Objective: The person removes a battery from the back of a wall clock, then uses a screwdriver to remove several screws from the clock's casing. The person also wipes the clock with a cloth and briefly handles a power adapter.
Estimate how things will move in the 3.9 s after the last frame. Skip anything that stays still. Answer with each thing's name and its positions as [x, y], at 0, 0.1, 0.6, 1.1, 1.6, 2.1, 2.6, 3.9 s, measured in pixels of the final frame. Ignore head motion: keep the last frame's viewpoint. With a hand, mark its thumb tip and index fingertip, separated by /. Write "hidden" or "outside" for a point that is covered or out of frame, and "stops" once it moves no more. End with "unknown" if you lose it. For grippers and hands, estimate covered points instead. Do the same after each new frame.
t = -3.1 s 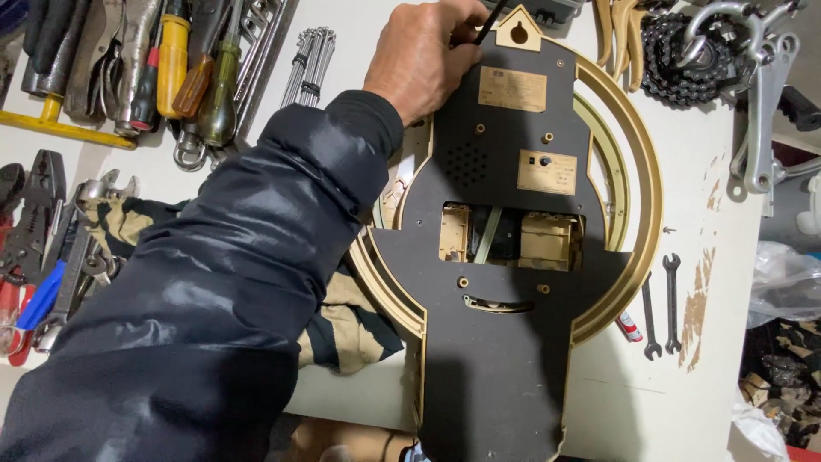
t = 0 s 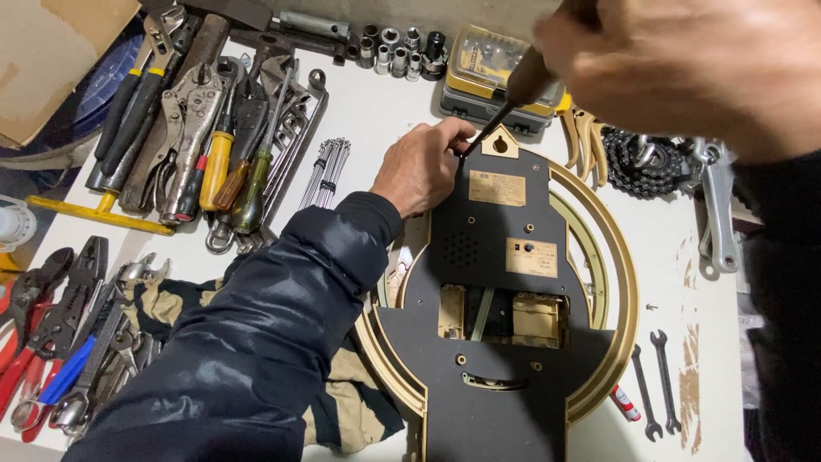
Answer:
wooden-handled screwdriver: [525, 81] [522, 74] [526, 82] [529, 92] [533, 80] [598, 90] outside outside
small metal screw: [462, 157] [462, 157] [461, 155] [461, 156] [464, 156] [483, 154] [613, 245] hidden
left hand: [442, 153]/[468, 136] [440, 151]/[467, 136] [444, 153]/[469, 137] [443, 158]/[468, 142] [454, 161]/[471, 141] [473, 151]/[498, 129] [595, 236]/[643, 232] [649, 287]/[653, 286]
right hand: [572, 48]/[563, 70] [540, 70]/[549, 65] [554, 47]/[544, 33] [532, 60]/[549, 29] [579, 82]/[553, 35] [643, 113]/[632, 54] outside outside

